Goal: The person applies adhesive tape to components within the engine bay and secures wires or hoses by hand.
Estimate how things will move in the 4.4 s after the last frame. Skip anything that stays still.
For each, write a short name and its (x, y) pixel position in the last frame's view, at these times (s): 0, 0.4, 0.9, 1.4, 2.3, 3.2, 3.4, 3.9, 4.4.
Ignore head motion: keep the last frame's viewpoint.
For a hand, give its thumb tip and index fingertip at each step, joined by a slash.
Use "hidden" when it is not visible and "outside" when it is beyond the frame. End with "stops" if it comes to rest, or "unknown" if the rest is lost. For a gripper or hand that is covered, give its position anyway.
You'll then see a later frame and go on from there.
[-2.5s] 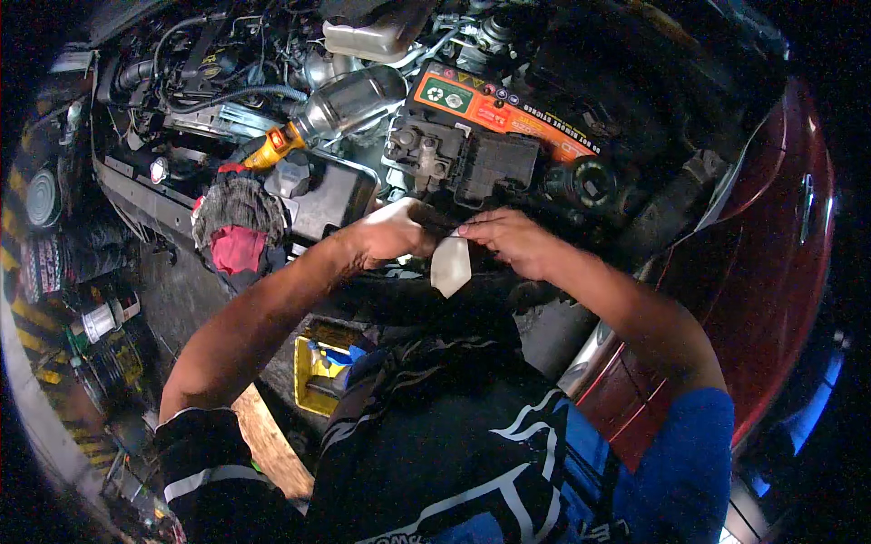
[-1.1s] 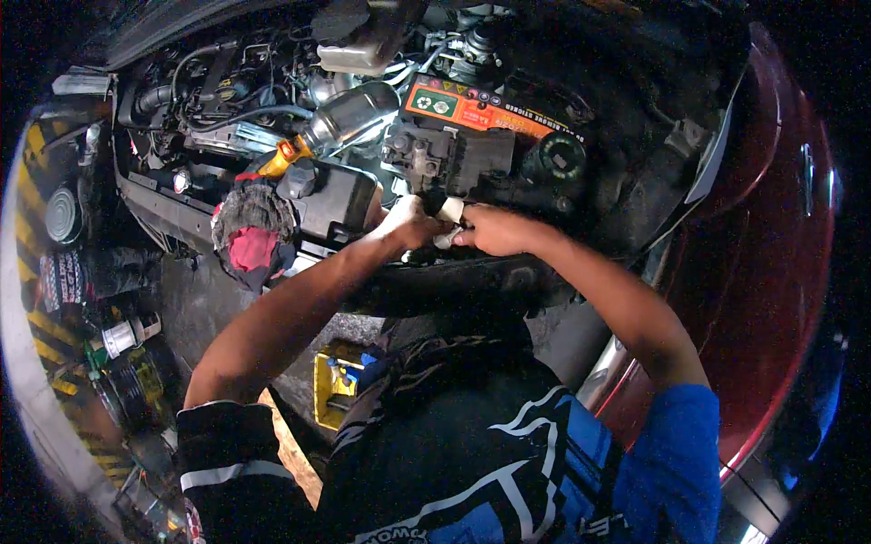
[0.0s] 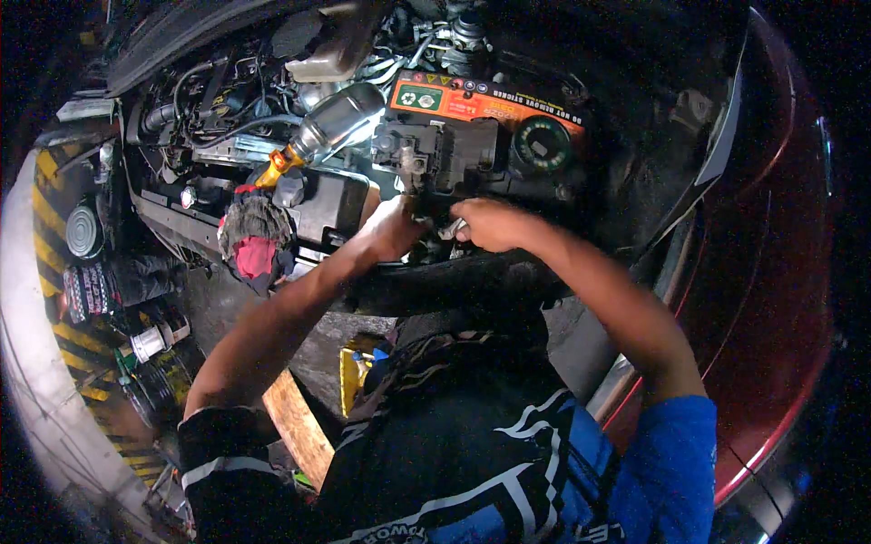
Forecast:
wide strip of masking tape: (453, 228) (471, 216) (455, 218) (449, 224) (445, 225) hidden hidden hidden (467, 226)
black wire harness: (437, 226) (457, 224) (445, 227) (440, 222) (440, 214) (459, 227) (465, 224) (459, 226) (452, 229)
left hand: (425, 228)/(427, 226) (445, 239)/(440, 230) (441, 233)/(446, 235) (440, 212)/(442, 224) (443, 221)/(443, 213) (453, 248)/(458, 238) (441, 247)/(441, 240) (440, 243)/(445, 234) (466, 227)/(468, 221)
right hand: (461, 239)/(456, 219) (472, 222)/(475, 211) (461, 224)/(467, 210) (463, 225)/(459, 206) (452, 221)/(446, 194) (482, 235)/(481, 229) (481, 232)/(479, 222) (584, 224)/(580, 203) (596, 212)/(589, 202)

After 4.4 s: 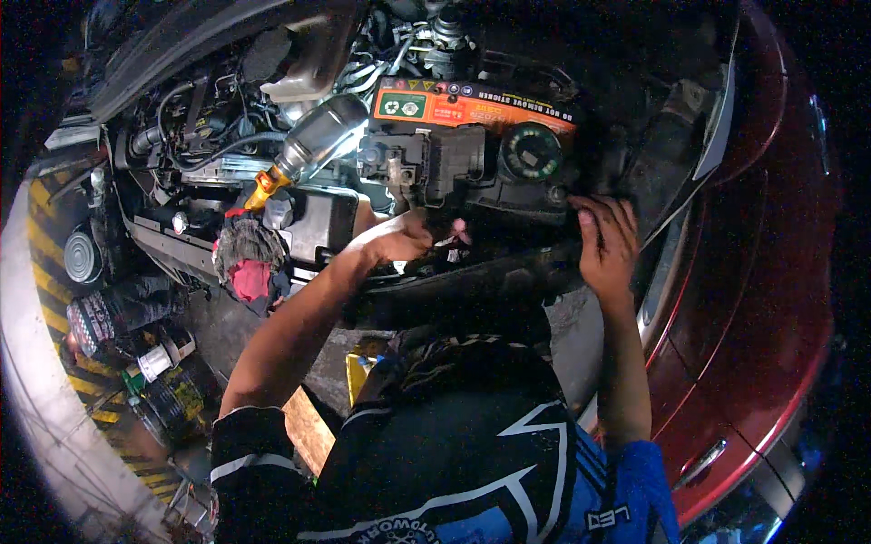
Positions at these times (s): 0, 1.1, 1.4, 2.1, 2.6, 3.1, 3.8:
black wire harness: (444, 238) (435, 251) (440, 251) (440, 252) (468, 245) (466, 247) (449, 243)
left hand: (457, 236)/(460, 228) (389, 256)/(410, 231) (408, 273)/(414, 257) (410, 253)/(424, 251) (448, 252)/(449, 262) (455, 257)/(450, 253) (435, 271)/(453, 261)

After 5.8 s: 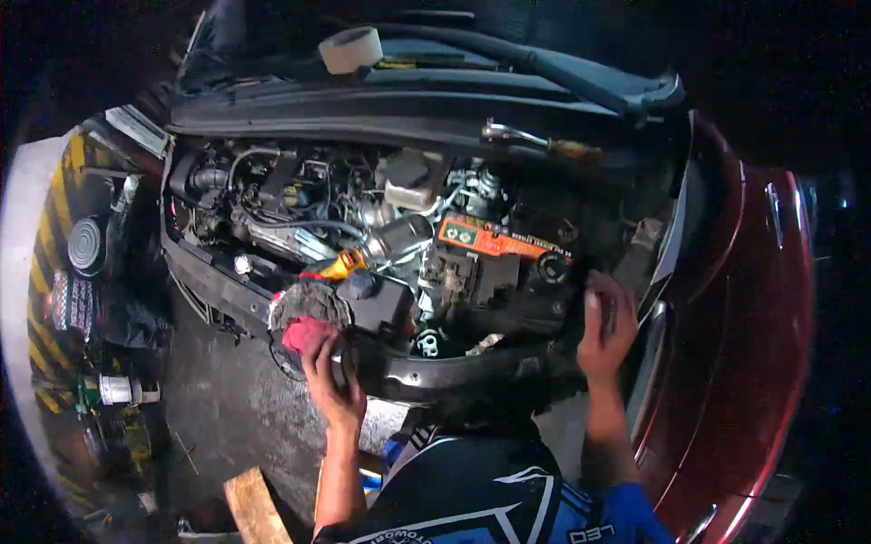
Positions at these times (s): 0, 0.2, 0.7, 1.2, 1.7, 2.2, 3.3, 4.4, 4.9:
roll of masking tape: (351, 50) (351, 50) (329, 37) (466, 323) (473, 360) (484, 361) (479, 353) (458, 359) (466, 358)
left hand: (346, 359)/(331, 338) (345, 383)/(344, 370) (308, 412)/(309, 405) (446, 355)/(439, 322) (452, 386)/(443, 371) (462, 381)/(455, 367) (454, 373)/(445, 358) (439, 376)/(435, 366) (439, 378)/(435, 362)
right hand: (588, 296)/(593, 279) (462, 151)/(461, 127) (338, 58)/(335, 38) (482, 357)/(494, 332) (474, 394)/(473, 377) (482, 393)/(486, 381) (475, 382)/(480, 372) (460, 394)/(464, 376) (465, 389)/(469, 370)

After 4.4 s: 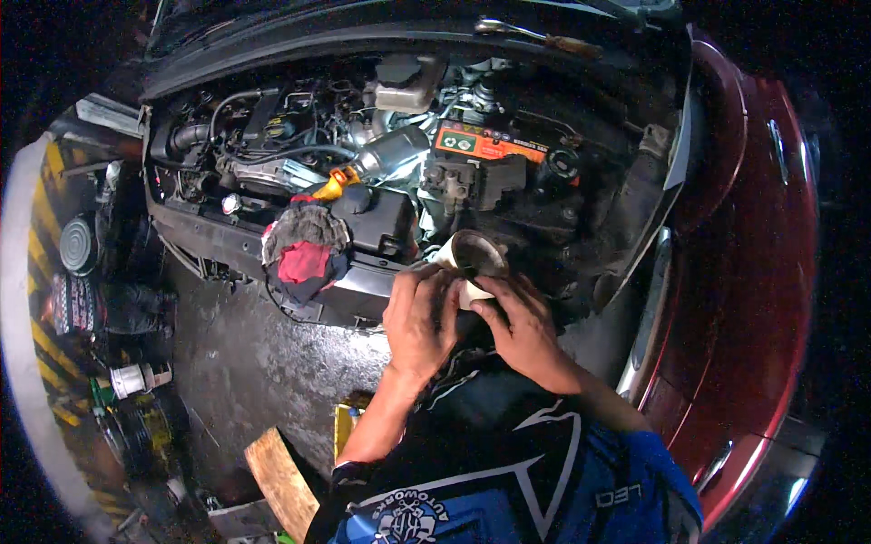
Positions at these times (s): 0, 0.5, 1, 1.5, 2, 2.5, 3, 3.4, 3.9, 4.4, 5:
roll of masking tape: (471, 264) (478, 263) (473, 273) (473, 269) (486, 292) (492, 294) (428, 297) (340, 246) (406, 270) (408, 280) (417, 304)
torn scrap of masking tape: hidden hidden hidden hidden hidden (443, 290) (369, 308) (239, 326) (263, 339) hidden hidden
left hand: (452, 284)/(446, 272) (451, 287)/(446, 267) (459, 298)/(448, 278) (454, 294)/(451, 280) (439, 297)/(434, 293) (445, 293)/(431, 287) (339, 301)/(330, 301) (246, 330)/(227, 327) (263, 337)/(262, 331) (315, 390)/(294, 379) (422, 343)/(395, 274)
right hand: (476, 303)/(479, 283) (481, 298)/(483, 276) (488, 298)/(485, 277) (479, 309)/(479, 279) (480, 323)/(496, 287) (486, 326)/(497, 283) (429, 337)/(433, 292) (348, 285)/(344, 254) (416, 298)/(418, 269) (429, 318)/(429, 295) (450, 339)/(456, 323)

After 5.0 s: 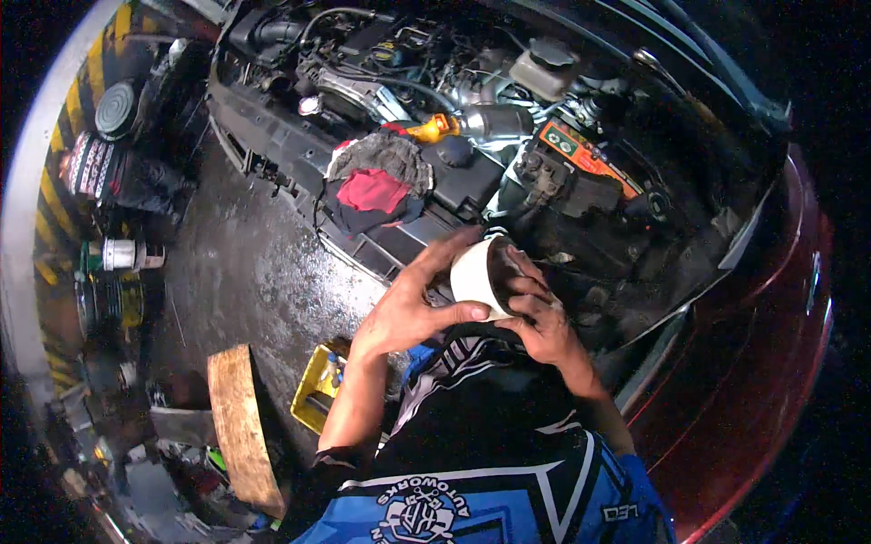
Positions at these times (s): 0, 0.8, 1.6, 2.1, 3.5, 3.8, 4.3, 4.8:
roll of masking tape: (486, 277) (502, 264) (510, 260) (508, 257) (518, 253) (514, 255) (512, 260) (515, 281)
left hand: (488, 317)/(479, 239) (503, 303)/(490, 256) (485, 286)/(481, 267) (484, 277)/(477, 259) (478, 270)/(474, 255) (482, 272)/(477, 262) (490, 250)/(483, 241) (479, 249)/(474, 248)
right hand: (496, 323)/(511, 310) (512, 311)/(508, 292) (526, 315)/(507, 289) (523, 311)/(504, 281) (526, 307)/(511, 279) (514, 302)/(517, 280) (514, 304)/(519, 274) (509, 291)/(522, 265)

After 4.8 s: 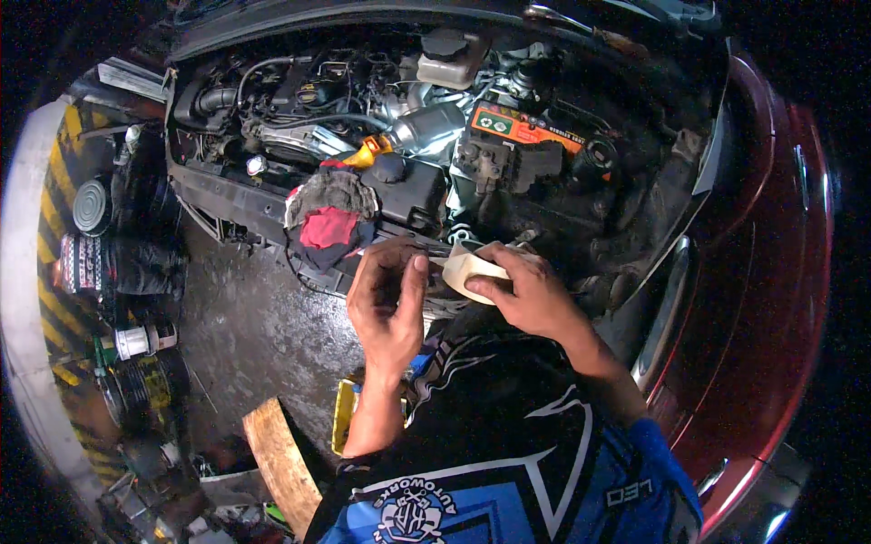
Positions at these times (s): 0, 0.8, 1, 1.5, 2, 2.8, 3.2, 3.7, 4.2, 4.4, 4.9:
roll of masking tape: (475, 275) (485, 273) (489, 277) (508, 268) (517, 267) (511, 268) (528, 271) (510, 320) (515, 334) (521, 350) (541, 352)
torn scrap of masking tape: hidden hidden (461, 261) (324, 264) (315, 297) hidden hidden hidden hidden hidden hidden
left hand: (418, 256)/(415, 257) (456, 263)/(426, 262) (454, 263)/(422, 267) (328, 263)/(307, 253) (326, 299)/(310, 296) (393, 379)/(386, 383) (382, 371)/(389, 368) (456, 432)/(465, 434) (449, 417)/(444, 421) (430, 421)/(428, 423) (455, 429)/(447, 430)
right hand: (470, 286)/(479, 257) (487, 248)/(492, 256) (493, 252)/(493, 262) (529, 239)/(522, 243) (530, 241)/(528, 241) (518, 240)/(519, 248) (542, 244)/(541, 250) (517, 300)/(515, 301) (525, 312)/(525, 317) (531, 326)/(533, 331) (549, 331)/(548, 333)

